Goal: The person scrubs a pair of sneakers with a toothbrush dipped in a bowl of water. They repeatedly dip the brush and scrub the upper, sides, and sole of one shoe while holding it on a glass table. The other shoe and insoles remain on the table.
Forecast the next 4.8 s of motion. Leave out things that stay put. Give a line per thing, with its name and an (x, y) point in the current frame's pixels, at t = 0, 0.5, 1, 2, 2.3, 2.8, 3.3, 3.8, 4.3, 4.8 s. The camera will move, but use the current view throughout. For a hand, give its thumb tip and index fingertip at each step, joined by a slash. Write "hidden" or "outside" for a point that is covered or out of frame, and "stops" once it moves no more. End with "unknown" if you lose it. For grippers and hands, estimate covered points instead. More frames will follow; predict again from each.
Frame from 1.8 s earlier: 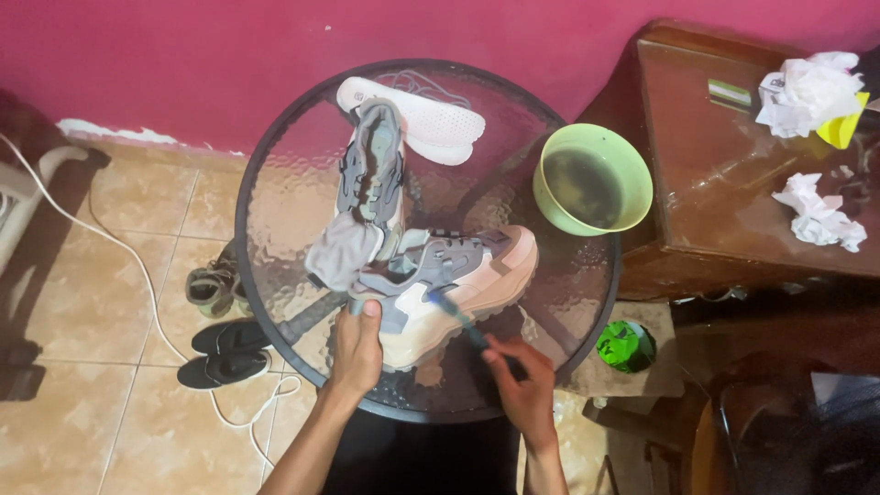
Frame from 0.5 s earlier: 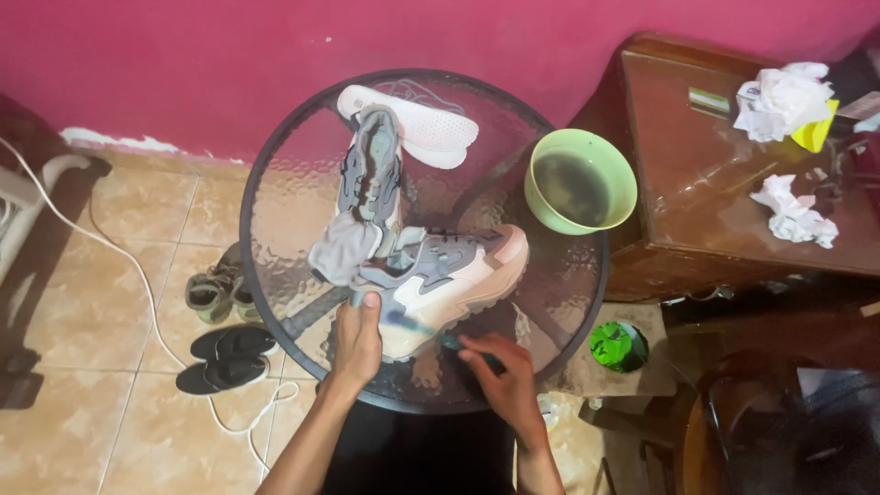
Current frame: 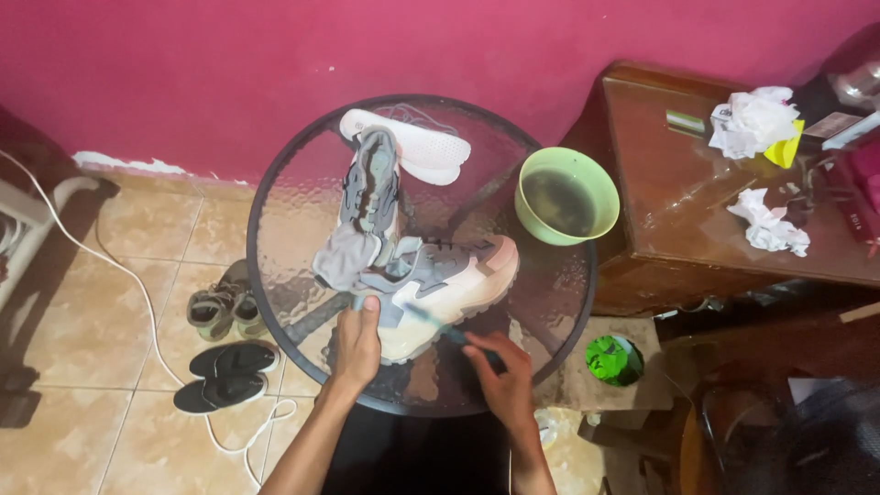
blue toothbrush: (454, 334) (462, 331) (478, 321) (478, 317) (478, 319) (482, 312) (479, 320) (462, 334) (437, 347) (437, 334)
left hand: (368, 299)/(373, 327) (368, 297)/(385, 315) (366, 297)/(382, 318) (384, 316)/(393, 285) (385, 316)/(394, 292) (387, 316)/(396, 292) (387, 317)/(395, 289) (389, 320)/(399, 295) (388, 319)/(395, 314) (390, 325)/(404, 306)
right hand: (465, 351)/(466, 335) (473, 343)/(473, 334) (487, 338)/(489, 330) (495, 344)/(492, 334) (494, 341)/(492, 328) (498, 339)/(496, 328) (493, 342)/(492, 333) (476, 356)/(475, 342) (452, 372)/(452, 358) (454, 353)/(451, 337)

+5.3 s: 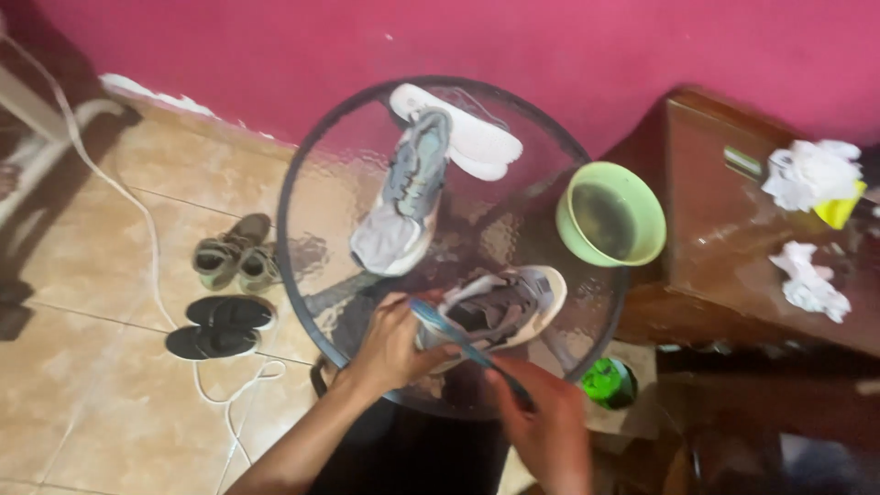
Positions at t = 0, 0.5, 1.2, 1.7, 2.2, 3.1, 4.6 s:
blue toothbrush: (470, 349) (430, 321) (484, 368) (492, 389) (505, 384) (498, 381) (551, 346)
left hand: (460, 349)/(444, 310) (444, 350)/(443, 306) (474, 385)/(452, 298) (479, 372)/(460, 299) (472, 365)/(460, 296) (472, 376)/(458, 296) (433, 349)/(456, 309)
right hand: (490, 378)/(488, 360) (437, 346)/(444, 337) (503, 387)/(503, 365) (507, 416)/(512, 390) (522, 411)/(528, 390) (545, 410)/(536, 388) (564, 376)/(560, 354)

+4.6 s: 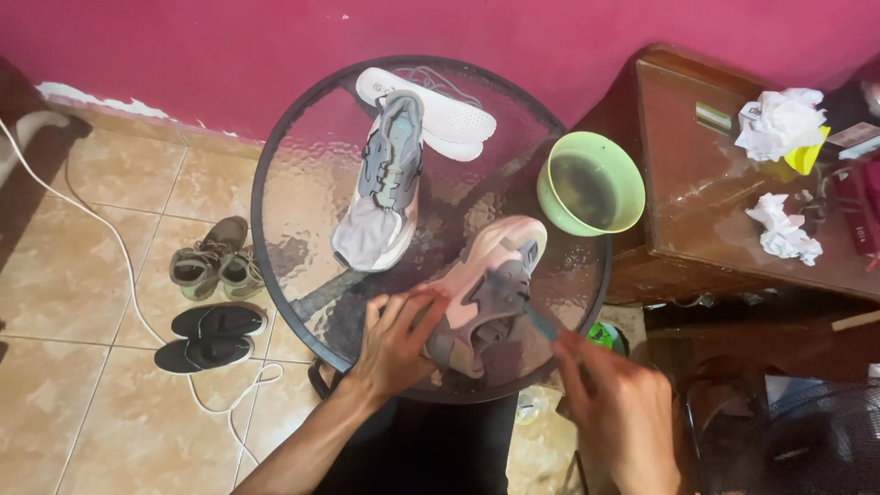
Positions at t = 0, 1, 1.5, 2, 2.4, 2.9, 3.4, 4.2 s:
gray and cream sneaker: (484, 293) (501, 303) (499, 305) (501, 307) (499, 308) (498, 309) (498, 306) (462, 284)
blue toothbrush: (546, 327) (536, 332) (551, 311) (556, 310) (595, 290) (597, 283) (614, 253) (634, 221)
left hand: (428, 337)/(448, 296) (420, 338)/(469, 310) (419, 337)/(469, 313) (426, 328)/(474, 316) (428, 332)/(474, 317) (430, 340)/(474, 320) (418, 349)/(469, 315) (433, 281)/(422, 266)
right hand: (560, 355)/(556, 334) (563, 355)/(555, 347) (572, 334)/(565, 332) (585, 336)/(575, 326) (616, 316)/(608, 312) (609, 302)/(602, 286) (629, 278)/(628, 272) (631, 251)/(627, 240)

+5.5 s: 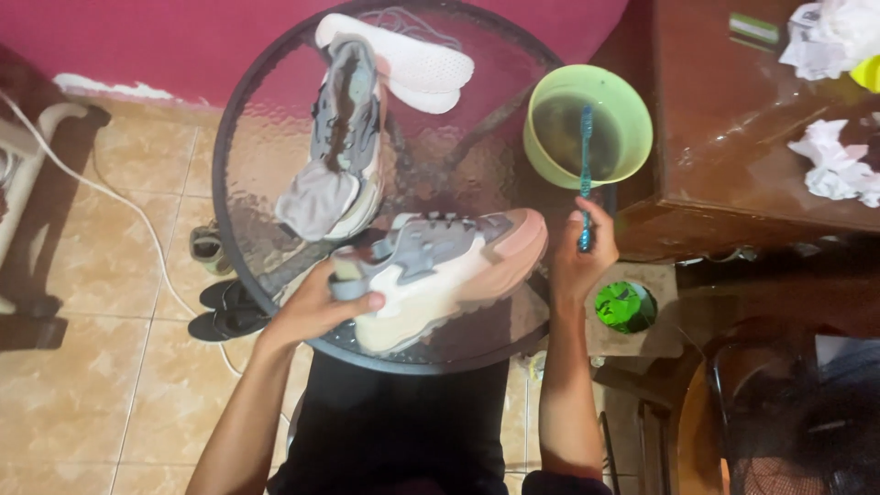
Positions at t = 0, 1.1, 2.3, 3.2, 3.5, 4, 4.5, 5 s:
gray and cream sneaker: (437, 272) (366, 311) (341, 287) (348, 255) (350, 224) (356, 222) (353, 233) (442, 231)
left hand: (375, 305)/(371, 271) (274, 250)/(285, 258) (251, 230)/(292, 225) (249, 222)/(292, 214) (251, 220)/(287, 214) (263, 223)/(283, 218) (283, 220)/(301, 230) (373, 205)/(404, 228)
right hand: (581, 214)/(580, 200) (579, 215)/(578, 201) (572, 217)/(573, 203) (571, 216)/(571, 203) (571, 215)/(571, 204) (568, 215)/(571, 203) (570, 214)/(573, 202) (587, 216)/(613, 197)

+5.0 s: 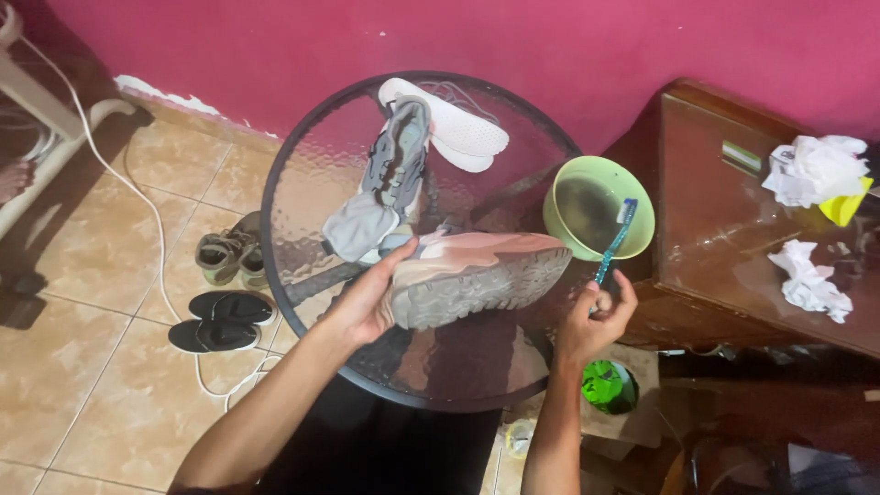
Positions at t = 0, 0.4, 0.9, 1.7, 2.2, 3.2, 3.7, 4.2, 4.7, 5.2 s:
gray and cream sneaker: (470, 272) (481, 264) (477, 270) (480, 280) (466, 259) (468, 252) stops
blue toothbrush: (610, 252) (596, 250) (606, 254) (595, 233) (554, 336) (469, 328) (503, 318) (512, 313) (477, 322) (480, 320)
left hand: (417, 238)/(434, 264) (441, 221)/(457, 247) (455, 234)/(439, 242) (437, 259)/(440, 255) (428, 239)/(441, 239) (421, 236)/(426, 236) (420, 236)/(430, 229) (419, 234)/(428, 232) (418, 234)/(424, 239) (420, 235)/(421, 250)
right hand: (595, 284)/(620, 272) (589, 279)/(600, 266) (600, 286)/(607, 274) (613, 255)/(604, 243) (573, 361)/(574, 347) (487, 350)/(485, 346) (518, 345)/(516, 342) (523, 343)/(520, 338) (495, 347)/(495, 344) (498, 342)/(499, 337)

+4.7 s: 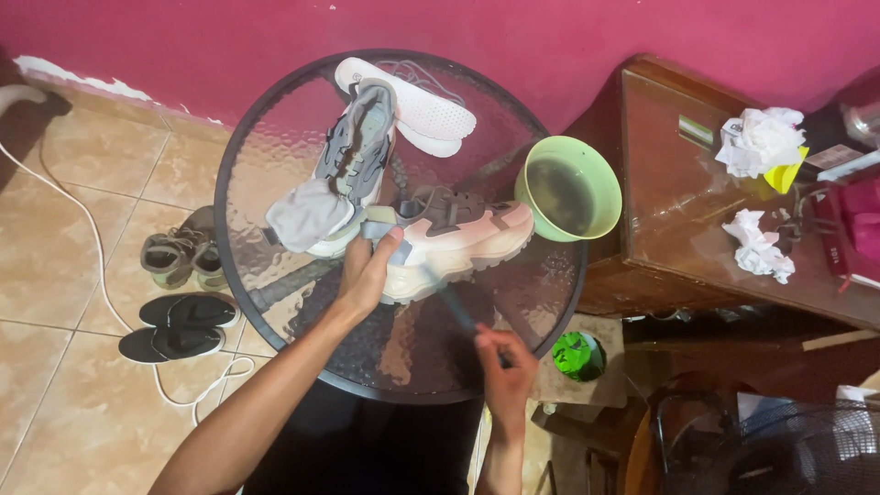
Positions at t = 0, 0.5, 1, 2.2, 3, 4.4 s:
blue toothbrush: (461, 313) (463, 312) (467, 307) (495, 298) (475, 299) (455, 333)
right hand: (481, 338)/(480, 335) (483, 332)/(483, 327) (486, 329)/(483, 323) (509, 328)/(504, 319) (490, 328)/(489, 327) (487, 342)/(482, 340)

